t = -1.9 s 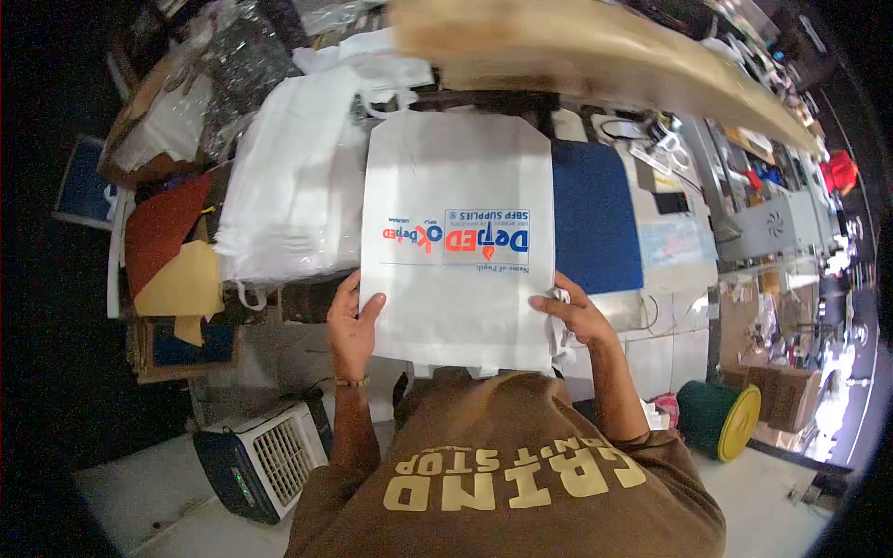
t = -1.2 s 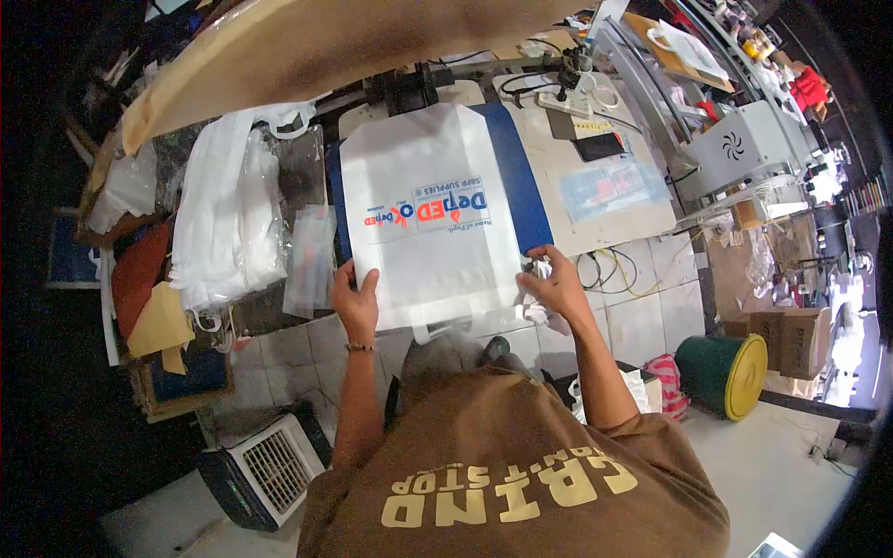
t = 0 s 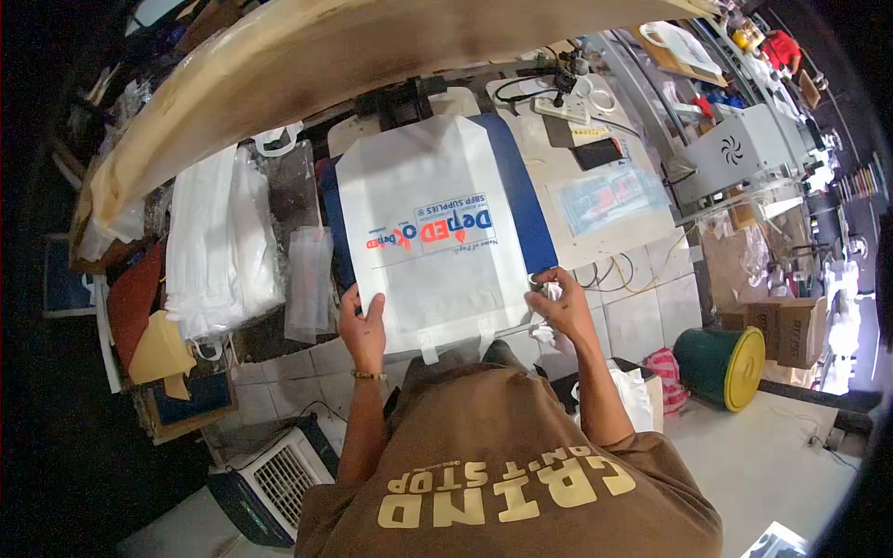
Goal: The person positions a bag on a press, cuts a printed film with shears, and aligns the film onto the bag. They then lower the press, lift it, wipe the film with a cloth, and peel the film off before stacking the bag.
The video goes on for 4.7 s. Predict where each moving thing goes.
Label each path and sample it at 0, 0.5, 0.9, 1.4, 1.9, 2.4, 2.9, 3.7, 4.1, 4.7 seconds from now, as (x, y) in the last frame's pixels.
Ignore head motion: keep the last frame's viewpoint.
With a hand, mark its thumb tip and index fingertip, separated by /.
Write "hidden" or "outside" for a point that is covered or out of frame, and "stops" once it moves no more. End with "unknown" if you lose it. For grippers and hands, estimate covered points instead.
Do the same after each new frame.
crumpled white cloth: (546, 307) (558, 297) (545, 294) (543, 293) (544, 292) (543, 290) (547, 294) (579, 318) (624, 290) (612, 233)
left hand: (376, 292)/(360, 281) (384, 289)/(366, 275) (383, 288)/(354, 263) (388, 293)/(358, 266) (436, 263)/(402, 225) unknown
right hand: (531, 293)/(540, 282) (539, 284)/(551, 279) (540, 283)/(550, 266) (539, 281)/(550, 264) (539, 281)/(547, 262) (538, 284)/(546, 261) (541, 275)/(552, 259) (579, 300)/(570, 298) (626, 268)/(615, 281) (613, 217)/(596, 219)

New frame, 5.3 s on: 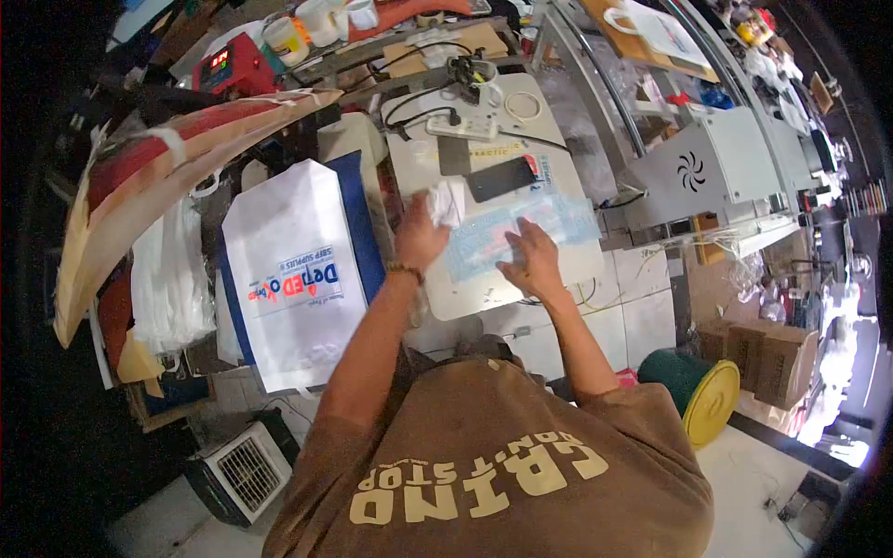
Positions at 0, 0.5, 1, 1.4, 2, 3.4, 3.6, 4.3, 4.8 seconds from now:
printed transfer film: hidden hidden hidden hidden (227, 321) (204, 315) (201, 301) (199, 371) (222, 381)
blank translucent film strip: (224, 324) (224, 324) (224, 324) (224, 324) (237, 307) (217, 344) (222, 354) (206, 368) (193, 381)
left hand: (446, 221)/(426, 187) (472, 275)/(454, 235) (461, 325)/(456, 296) (216, 346)/(221, 342) (223, 339)/(218, 338) (232, 337)/(217, 322) (243, 335)/(228, 319) (204, 366)/(206, 356) (210, 357)/(211, 353)
right hand: (501, 261)/(509, 230) (517, 264)/(511, 251) (516, 260)/(512, 246) (517, 270)/(506, 252) (234, 372)/(228, 352) (213, 277)/(221, 274) (209, 261)/(214, 260) (202, 370)/(205, 357) (231, 374)/(237, 363)

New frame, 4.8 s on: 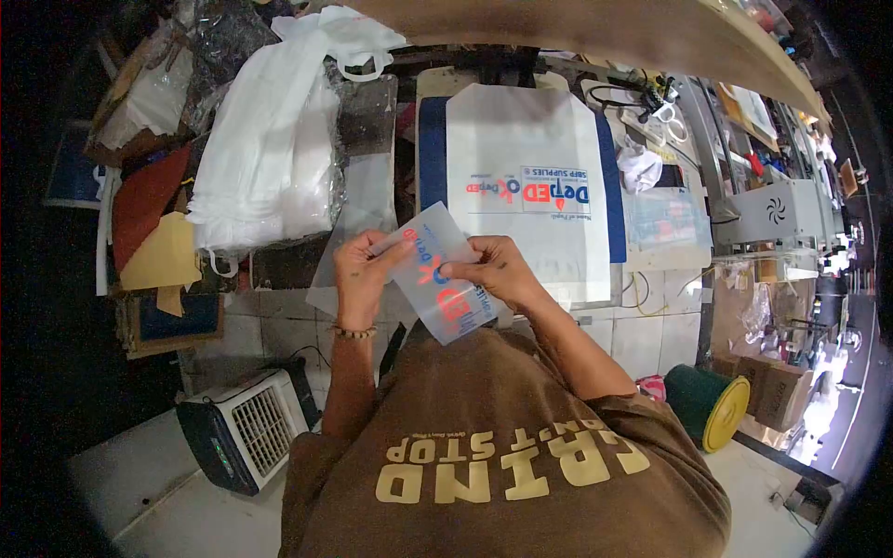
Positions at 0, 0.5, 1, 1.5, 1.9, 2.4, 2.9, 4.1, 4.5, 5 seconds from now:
printed transfer film: (440, 273) (455, 280) (448, 286) (370, 205) (386, 199) (374, 212) stops
printed transfer film: hidden hidden hidden hidden hidden (699, 230) (685, 246) (675, 235) (684, 246) (681, 245)
left hand: (405, 241)/(403, 237) (425, 239)/(424, 237) (411, 249)/(410, 240) (349, 199)/(325, 183) (388, 199)/(375, 183) (673, 254)/(678, 231) (677, 218)/(674, 217) (668, 223)/(663, 227) (682, 237)/(675, 226) (657, 262)/(648, 261)
right hand: (443, 269)/(443, 258) (463, 277)/(462, 269) (458, 279)/(452, 279) (454, 264)/(460, 254) (645, 255)/(654, 248) (661, 249)/(662, 244) (704, 260)/(702, 258) (705, 261)/(703, 258) (696, 260)/(693, 256) (692, 237)/(689, 224)

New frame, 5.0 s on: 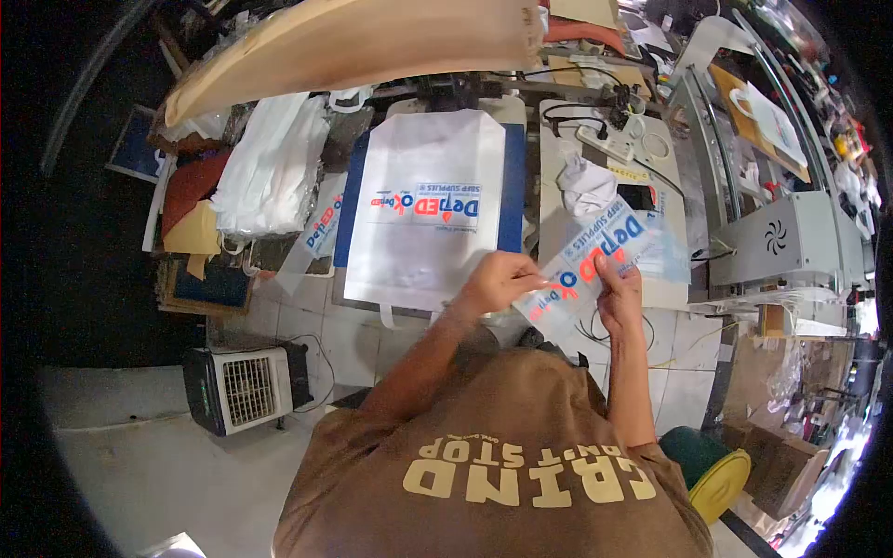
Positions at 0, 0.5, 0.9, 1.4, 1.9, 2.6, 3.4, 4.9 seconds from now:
printed transfer film: (586, 265) (449, 240) (421, 224) (417, 208) (418, 204) (417, 206) (418, 205) (466, 298)
left hand: (541, 281)/(535, 280) (398, 242)/(394, 242) (374, 216)/(370, 209) (379, 206)/(375, 192) (383, 203)/(377, 188) (382, 203)/(370, 193) (382, 205)/(375, 191) (445, 255)/(445, 248)
right hand: (598, 255)/(602, 241) (501, 238)/(515, 230) (464, 238)/(487, 214) (461, 220)/(472, 204) (465, 214)/(474, 201) (461, 215)/(471, 203) (466, 217)/(477, 204) (475, 301)/(484, 272)

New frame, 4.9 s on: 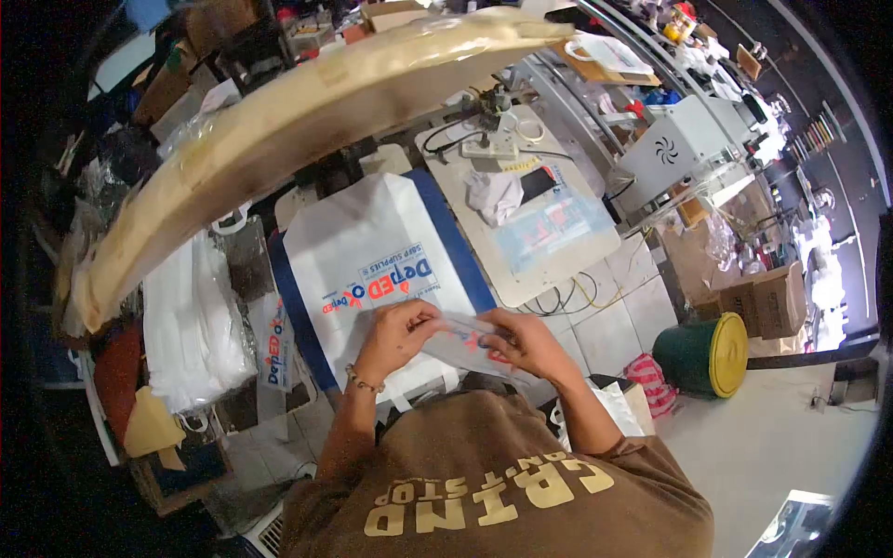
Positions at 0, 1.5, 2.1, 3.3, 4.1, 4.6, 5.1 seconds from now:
printed transfer film: (477, 346) (656, 220) (619, 202) (577, 230) (572, 234) (574, 236) (577, 242)
black-handled metal shears: hidden (533, 121) (577, 275) (548, 289) (545, 277) stops
left hand: (438, 321)/(432, 316) (528, 125)/(532, 113) (578, 312)/(573, 273) (555, 318)/(540, 284) (551, 306)/(539, 281) (543, 306)/(532, 281) (551, 304)/(541, 279)
right hand: (486, 344)/(478, 317) (658, 224)/(651, 193) (631, 210)/(613, 172) (592, 235)/(559, 192) (583, 238)/(550, 200) (582, 241)/(550, 202) (583, 249)/(552, 209)

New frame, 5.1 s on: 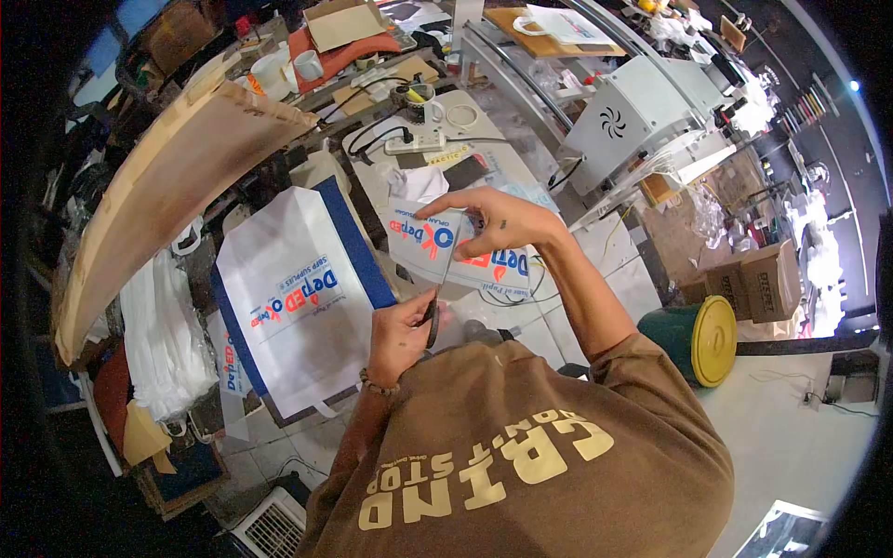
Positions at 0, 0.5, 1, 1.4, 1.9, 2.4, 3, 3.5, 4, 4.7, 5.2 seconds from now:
printed transfer film: (458, 247) (453, 253) (460, 262) (470, 270) (482, 152) (471, 159) (468, 166) stops
small cut piece of printed film: hidden hidden hidden hidden hidden (511, 128) (519, 187) (502, 186) (496, 175) (347, 340) (265, 332)
black-handled metal shears: (440, 290) (444, 288) (452, 285) (464, 297) (449, 251) (429, 151) (415, 103) (407, 110) hidden hidden hidden
left hand: (446, 314)/(437, 287) (451, 311)/(440, 294) (458, 307)/(450, 287) (467, 320)/(454, 307) (453, 264)/(436, 263) (425, 157)/(418, 154) (420, 93)/(411, 97) (406, 101)/(406, 103) (480, 160)/(476, 150) (338, 352)/(331, 353) (261, 343)/(256, 337)
right hand: (463, 256)/(423, 214) (465, 263)/(428, 220) (469, 273)/(443, 223) (489, 274)/(473, 229) (496, 135)/(514, 124) (491, 143)/(514, 131) (519, 208)/(528, 189) (509, 195)/(511, 184) (504, 179)/(504, 159) (352, 320)/(354, 305) (299, 353)/(305, 348)

